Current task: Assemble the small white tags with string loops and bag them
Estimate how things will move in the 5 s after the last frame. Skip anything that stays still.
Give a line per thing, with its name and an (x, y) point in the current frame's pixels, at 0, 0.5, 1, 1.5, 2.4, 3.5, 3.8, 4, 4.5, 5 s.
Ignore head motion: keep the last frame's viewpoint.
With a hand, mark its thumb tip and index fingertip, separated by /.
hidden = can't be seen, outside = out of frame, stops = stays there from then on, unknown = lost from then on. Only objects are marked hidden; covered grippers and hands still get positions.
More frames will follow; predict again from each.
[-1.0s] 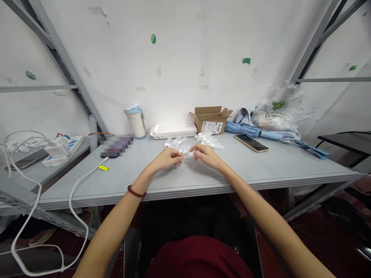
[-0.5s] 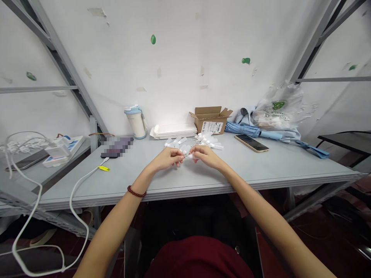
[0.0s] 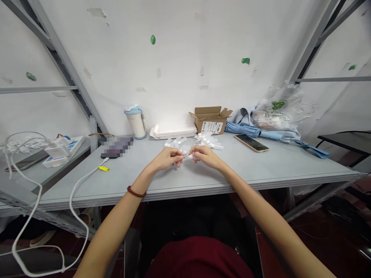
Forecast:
small translucent white tag: (187, 157) (187, 155) (186, 154) (188, 156) (186, 154) (188, 160) (188, 160) (186, 161) (170, 147) hidden
left hand: (186, 158)/(184, 160) (186, 156)/(183, 159) (186, 156)/(184, 159) (188, 158)/(186, 161) (185, 156)/(184, 159) (186, 165)/(183, 169) (187, 166)/(184, 170) (185, 163)/(181, 168) (170, 142)/(170, 147) (181, 158)/(173, 165)
right hand: (194, 155)/(190, 157) (193, 155)/(188, 155) (191, 154)/(188, 155) (190, 155)/(188, 153) (189, 155)/(188, 155) (189, 161)/(186, 160) (189, 162)/(185, 161) (188, 157)/(189, 155) (203, 152)/(203, 146) (205, 152)/(202, 146)

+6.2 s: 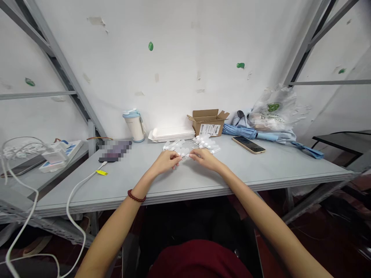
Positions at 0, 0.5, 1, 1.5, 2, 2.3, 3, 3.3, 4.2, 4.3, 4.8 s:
left hand: (183, 159)/(180, 163) (181, 158)/(177, 164) (182, 156)/(181, 159) (182, 155)/(181, 158) (183, 158)/(182, 161) (183, 160)/(183, 164) (182, 161)/(182, 159) (183, 159)/(183, 161) (184, 165)/(182, 169) (183, 166)/(181, 169) (178, 156)/(175, 161)
right hand: (190, 155)/(190, 159) (190, 152)/(194, 159) (189, 153)/(194, 161) (189, 153)/(192, 161) (188, 156)/(189, 162) (188, 157)/(189, 164) (188, 156)/(189, 163) (188, 156)/(190, 164) (187, 158)/(189, 161) (189, 154)/(192, 158) (207, 149)/(205, 150)

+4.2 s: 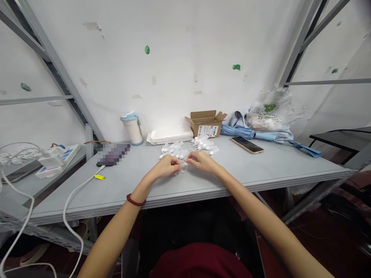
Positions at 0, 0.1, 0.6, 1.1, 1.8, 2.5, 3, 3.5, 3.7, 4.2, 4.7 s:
small translucent white tag: (184, 166) (184, 166) (183, 164) (172, 154) hidden hidden hidden hidden hidden hidden hidden
small translucent white tag: hidden hidden hidden hidden (207, 149) (191, 156) (184, 159) (181, 157) (181, 158) stops
left hand: (182, 168)/(181, 171) (182, 168)/(180, 171) (177, 158)/(174, 163) (167, 150)/(166, 153) (169, 152)/(166, 145) (178, 159)/(178, 152) (182, 157)/(183, 156) (179, 153)/(180, 154) (181, 155)/(183, 156) (182, 157)/(183, 159) (183, 157)/(183, 161)
right hand: (186, 160)/(188, 163) (188, 155)/(191, 160) (206, 150)/(204, 152) (211, 151)/(206, 150) (215, 154)/(209, 153) (196, 158)/(190, 157) (189, 161)/(185, 159) (185, 162)/(184, 162) stops

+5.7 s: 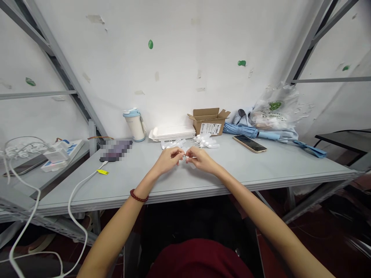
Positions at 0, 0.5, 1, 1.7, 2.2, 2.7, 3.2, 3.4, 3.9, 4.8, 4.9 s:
small translucent white tag: (185, 158) (185, 157) (185, 158) (186, 158) (186, 158) (186, 158) (186, 159) (187, 174) (174, 149) hidden hidden
left hand: (185, 154)/(185, 158) (185, 153)/(186, 157) (186, 153)/(187, 157) (185, 155)/(186, 159) (185, 156)/(186, 160) (185, 156)/(185, 161) (185, 156)/(182, 161) (185, 162)/(177, 166) (175, 148)/(173, 146) stops
right hand: (188, 158)/(188, 158) (186, 158)/(188, 157) (184, 160)/(187, 157) (184, 161)/(187, 159) (184, 161)/(186, 160) (184, 161)/(186, 160) (185, 161)/(186, 161) (185, 163)/(188, 165) (201, 149)/(199, 149) (210, 152)/(205, 147) (212, 152)/(206, 147)

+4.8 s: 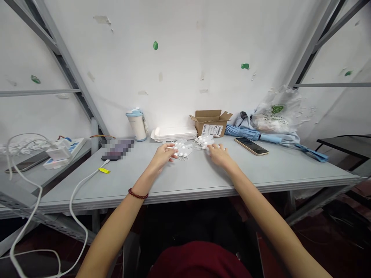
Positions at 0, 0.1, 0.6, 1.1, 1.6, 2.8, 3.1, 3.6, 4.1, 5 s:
small translucent white tag: hidden hidden (205, 149) (194, 159) (189, 164) (185, 154) (184, 152) (184, 152) (185, 150) (187, 152)
left hand: (178, 150)/(176, 145) (178, 150)/(176, 146) (178, 151)/(177, 146) (183, 155)/(183, 153) (191, 159)/(190, 158) (185, 150)/(183, 152) (183, 148)/(183, 149) (181, 147)/(181, 147) (181, 149)/(181, 148) (184, 149)/(183, 154)
right hand: (212, 153)/(207, 148) (214, 153)/(208, 149) (211, 154)/(206, 150) (193, 153)/(192, 151) (191, 157)/(187, 152) (186, 161)/(183, 148) (185, 162)/(185, 157) (187, 159)/(187, 156) (191, 151)/(189, 149) (193, 149)/(191, 148)

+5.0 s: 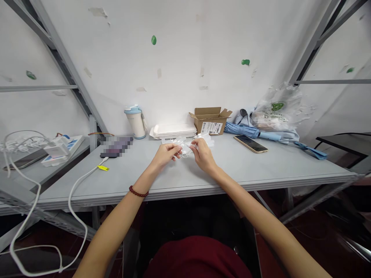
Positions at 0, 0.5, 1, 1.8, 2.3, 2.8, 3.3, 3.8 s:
small translucent white tag: (186, 149) (184, 148) (184, 148) (184, 150) (185, 148) (186, 150) (179, 148) hidden
left hand: (183, 147)/(182, 151) (183, 145)/(181, 150) (183, 146)/(180, 151) (184, 149)/(182, 154) (182, 145)/(182, 152) (184, 151)/(181, 157) (174, 146)/(174, 148) (176, 147)/(178, 147)
right hand: (192, 146)/(191, 145) (188, 149)/(188, 149) (188, 149)/(188, 149) (188, 151)/(186, 150) (189, 149)/(188, 148) (189, 152)/(189, 150) (197, 147)/(196, 144) (212, 152)/(205, 148)

